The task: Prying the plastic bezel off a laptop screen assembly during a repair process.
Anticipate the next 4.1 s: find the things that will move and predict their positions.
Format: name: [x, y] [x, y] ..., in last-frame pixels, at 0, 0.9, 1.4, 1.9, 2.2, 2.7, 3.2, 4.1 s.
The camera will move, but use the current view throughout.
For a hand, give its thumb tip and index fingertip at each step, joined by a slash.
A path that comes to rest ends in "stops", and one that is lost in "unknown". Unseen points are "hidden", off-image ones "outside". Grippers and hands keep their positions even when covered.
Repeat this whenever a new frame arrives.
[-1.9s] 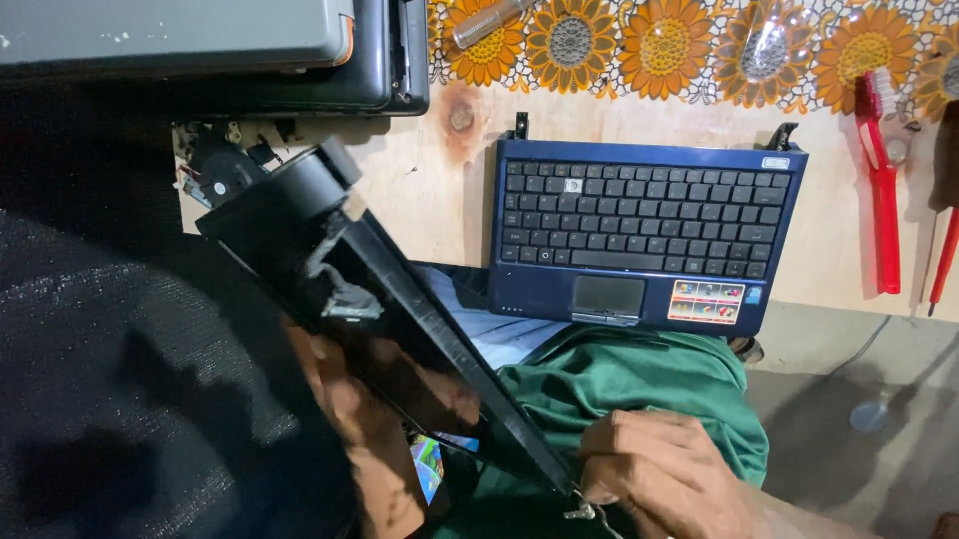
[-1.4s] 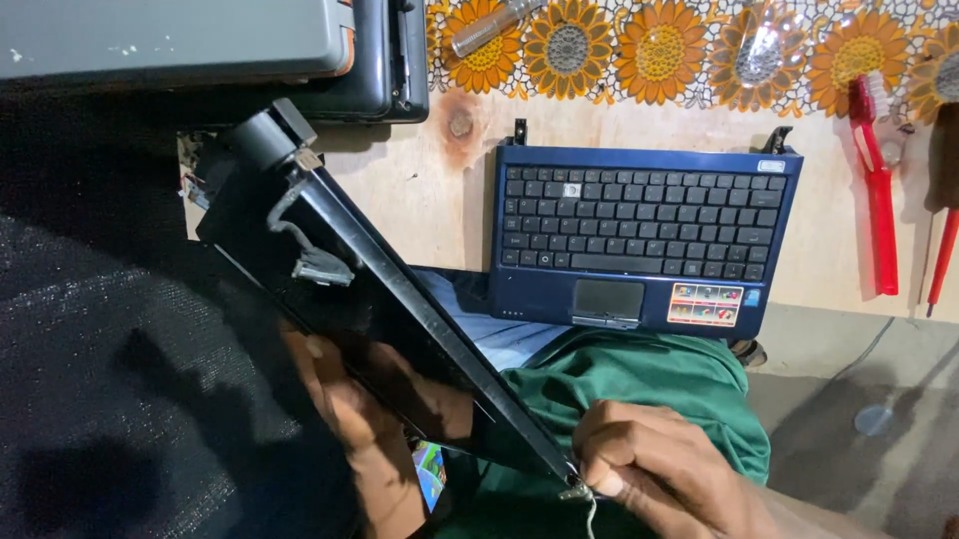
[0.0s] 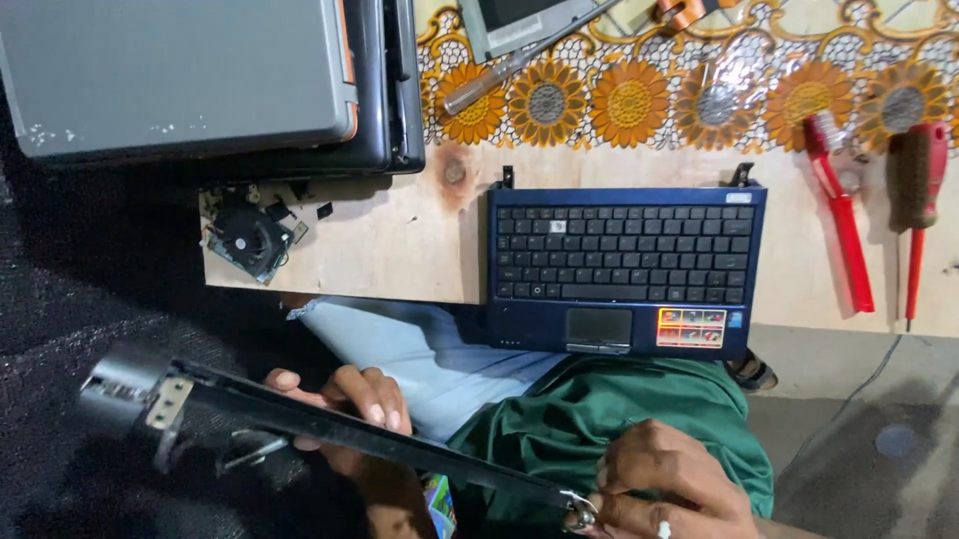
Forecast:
laptop screen assembly with hinges and cables: [333, 449] [346, 428] [333, 430] [303, 434] [315, 433] [331, 432] [370, 405] [459, 287]
black plastic screen bezel: [330, 454] [341, 434] [329, 436] [298, 440] [310, 439] [326, 438] [367, 408] [459, 287]
left hand: [318, 431]/[295, 382] [366, 406]/[370, 387] [369, 419]/[385, 403] [366, 422]/[371, 408] [361, 415]/[349, 390] [372, 411]/[384, 406] [331, 384]/[309, 350] [396, 337]/[368, 323]
right hand: [583, 534]/[585, 516] outside [575, 523]/[563, 515] [566, 538]/[552, 522] outside/[541, 527] [576, 517]/[573, 532] [574, 490]/[566, 500] [646, 402]/[634, 416]

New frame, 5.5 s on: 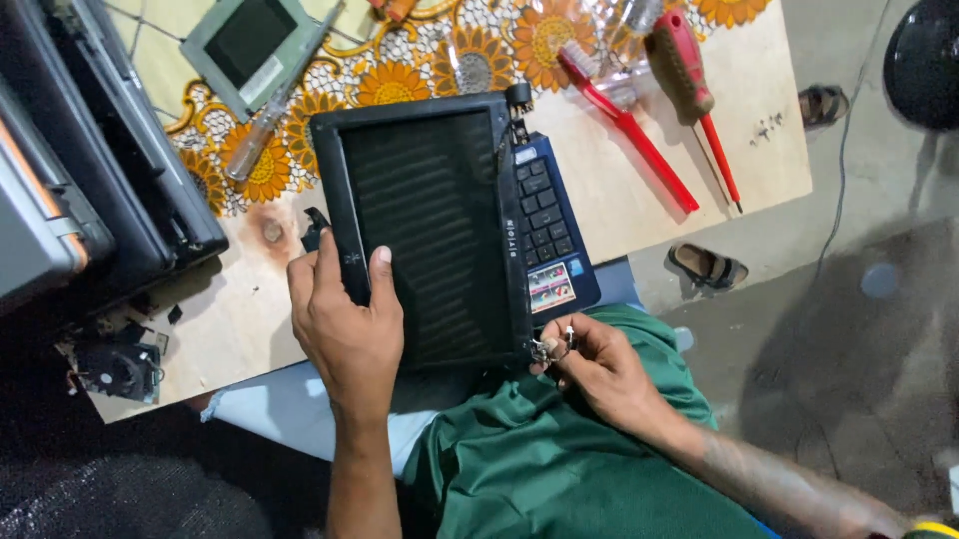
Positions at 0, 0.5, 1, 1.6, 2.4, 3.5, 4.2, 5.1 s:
left hand: [375, 248]/[328, 228] [428, 272]/[378, 249] [541, 296]/[463, 208] [541, 294]/[462, 203] [538, 300]/[460, 197] [541, 303]/[466, 203] [549, 301]/[463, 201] [541, 300]/[464, 203]
right hand: [544, 340]/[543, 348] [552, 341]/[548, 342] [554, 327]/[552, 341] [548, 351]/[574, 368] [563, 319]/[565, 331] [535, 342]/[531, 330] [537, 374]/[539, 343] [529, 352]/[548, 349]

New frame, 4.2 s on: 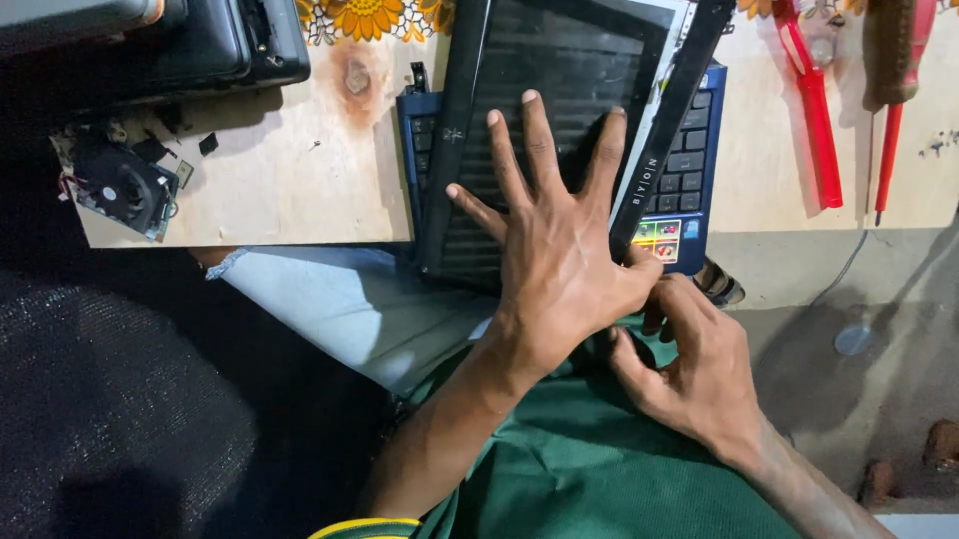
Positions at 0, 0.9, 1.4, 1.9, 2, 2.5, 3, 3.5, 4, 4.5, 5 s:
laptop screen assembly with hinges and cables: [551, 142] [551, 146] [548, 151] [547, 145] [549, 146] [546, 143] [548, 143] [579, 139] [556, 139] [552, 144] [558, 150]
black plastic screen bezel: [554, 138] [555, 140] [551, 144] [552, 140] [552, 142] [551, 138] [557, 136] [578, 136] [556, 136] stops
left hand: [657, 258]/[616, 111] [647, 254]/[618, 113] [659, 252]/[620, 109] [648, 251]/[620, 111] [643, 251]/[619, 113] [648, 252]/[618, 117] [642, 259]/[617, 125] [509, 213]/[462, 158] [441, 240]/[415, 220] [453, 240]/[426, 242] [457, 239]/[432, 232]
right hand: [622, 331]/[631, 299] [615, 306]/[635, 308] [618, 328]/[632, 336] [605, 350]/[634, 361] [613, 339]/[636, 346] [621, 323]/[638, 299] [621, 317]/[626, 258] [610, 308]/[616, 293] [605, 316]/[615, 292] [609, 311]/[619, 285] [608, 310]/[618, 284]

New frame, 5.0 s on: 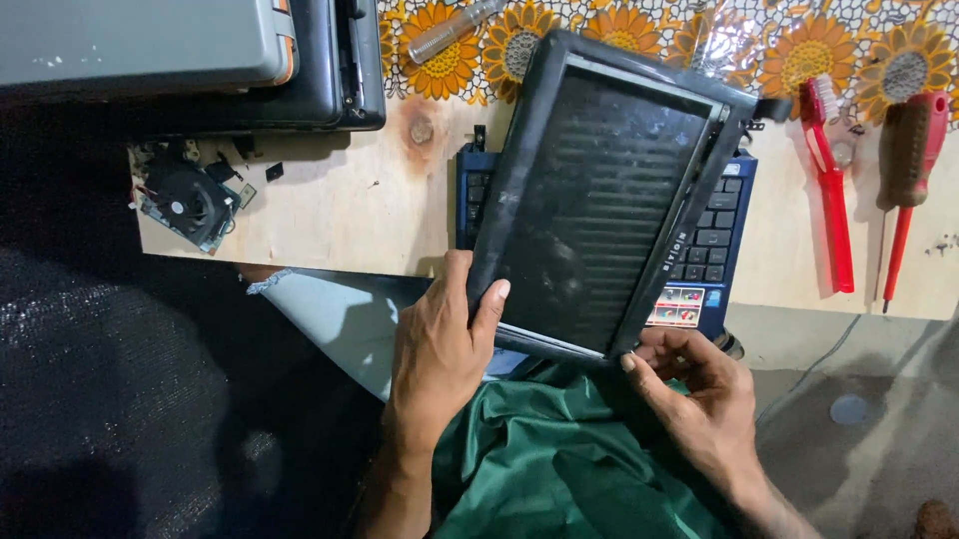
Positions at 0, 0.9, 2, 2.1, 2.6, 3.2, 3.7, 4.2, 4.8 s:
black plastic screen bezel: [596, 205] [538, 186] [518, 240] [522, 242] stops
left hand: [502, 285]/[476, 274] [431, 285]/[419, 274] [481, 325]/[442, 312] [481, 323]/[444, 307] [486, 313]/[450, 296] stops
right hand: [631, 364]/[641, 340] [627, 375]/[639, 362] [632, 365]/[639, 358] [635, 373]/[642, 361] [645, 347]/[645, 340] [644, 338]/[649, 333] [647, 317]/[647, 319] [662, 303]/[676, 302] [651, 297]/[667, 305]

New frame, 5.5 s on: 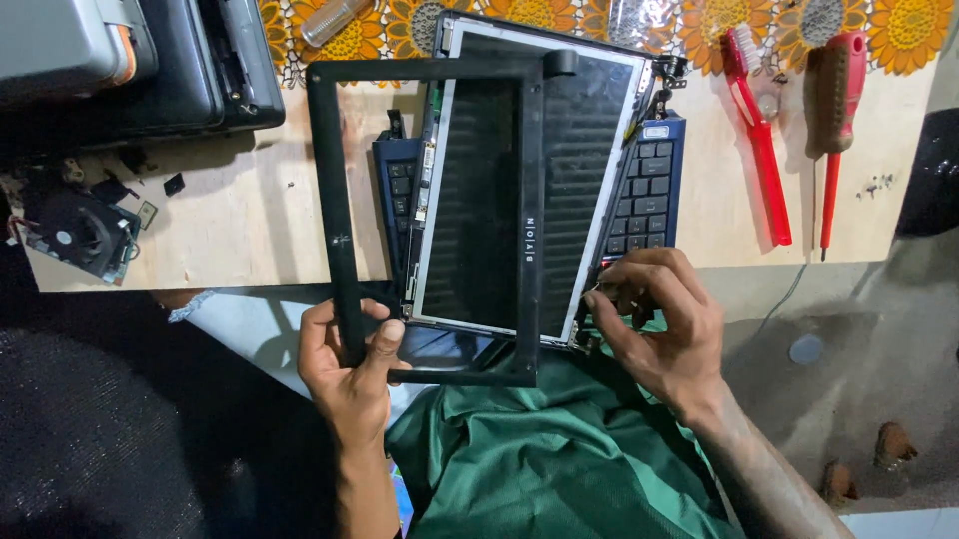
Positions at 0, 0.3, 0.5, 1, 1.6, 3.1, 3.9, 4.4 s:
black plastic screen bezel: [435, 225] [449, 222] [457, 223] [425, 221] [321, 266] [347, 467] [411, 439] [407, 453]
left hand: [396, 322]/[358, 303] [400, 324]/[363, 302] [402, 321]/[367, 299] [370, 318]/[349, 300] [289, 335]/[325, 304] [267, 376]/[267, 422] [320, 365]/[325, 355] [356, 354]/[373, 345]
right hand: [591, 291]/[604, 279] [602, 316]/[617, 284] [599, 320]/[610, 291] [837, 195]/[853, 183] [694, 236]/[688, 217] [596, 287]/[603, 270] stops

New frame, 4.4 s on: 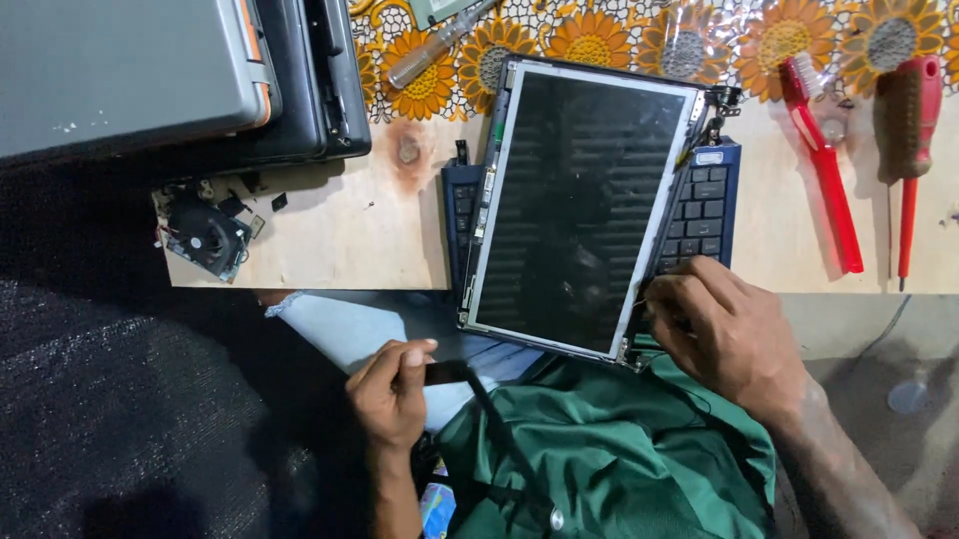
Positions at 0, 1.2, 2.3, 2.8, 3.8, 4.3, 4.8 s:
black plastic screen bezel: [457, 446] [464, 436] [459, 441] [457, 443] [457, 440] [448, 470] [571, 347]
left hand: [417, 351]/[432, 345] [519, 334]/[524, 316] [585, 369]/[587, 325] [584, 371]/[581, 321] [590, 371]/[580, 319] [463, 362]/[447, 388] [441, 367]/[418, 297]
right hand: [650, 311]/[657, 293] [648, 341]/[652, 310] [620, 362]/[624, 352] [624, 366]/[627, 369] [615, 386]/[634, 367] [611, 506]/[592, 436] [686, 390]/[684, 352]

